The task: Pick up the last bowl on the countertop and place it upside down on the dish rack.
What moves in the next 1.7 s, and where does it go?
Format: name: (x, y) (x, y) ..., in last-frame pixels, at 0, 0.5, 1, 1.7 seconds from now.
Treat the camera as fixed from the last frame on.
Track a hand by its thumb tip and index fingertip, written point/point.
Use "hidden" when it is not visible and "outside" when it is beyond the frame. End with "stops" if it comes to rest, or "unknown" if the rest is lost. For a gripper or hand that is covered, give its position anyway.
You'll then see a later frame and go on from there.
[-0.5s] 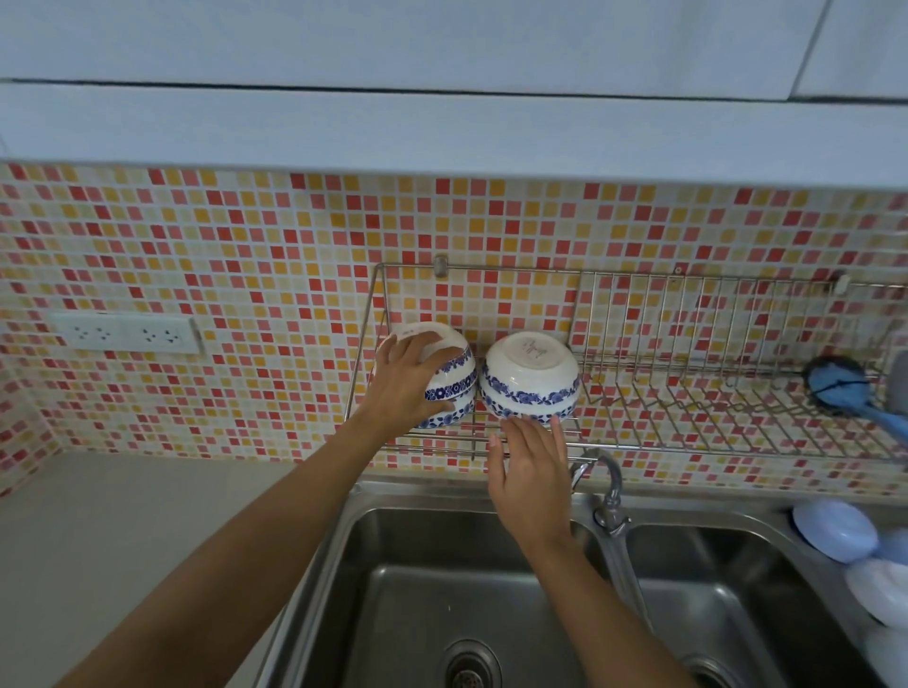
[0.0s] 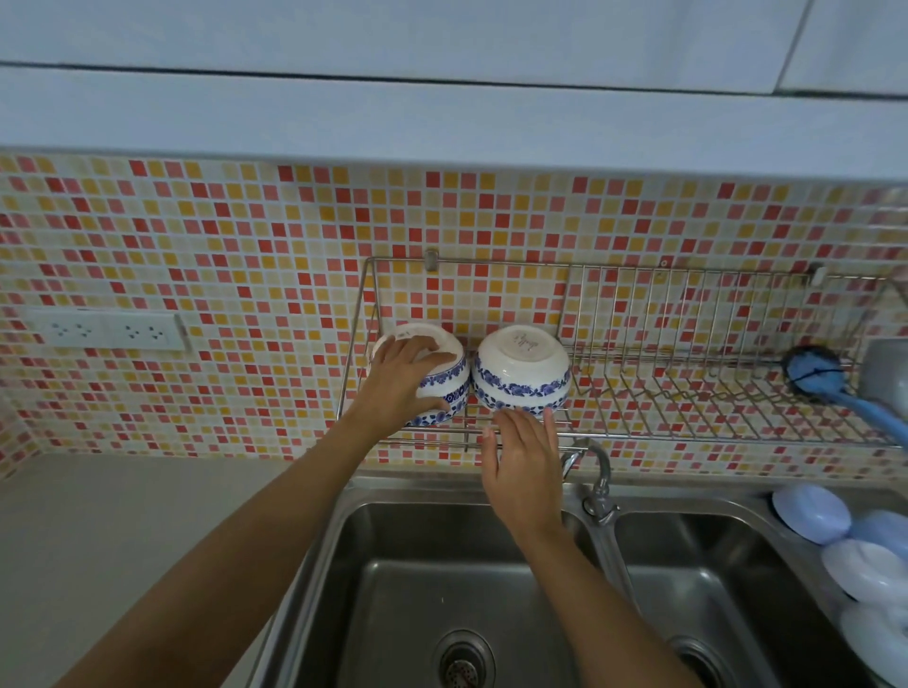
left hand: (448, 404)/(448, 352) (436, 380)/(424, 339) (434, 379)/(418, 340) (418, 400)/(404, 359)
right hand: (493, 430)/(499, 417) (505, 387)/(524, 350) (515, 389)/(535, 360) (522, 410)/(538, 385)

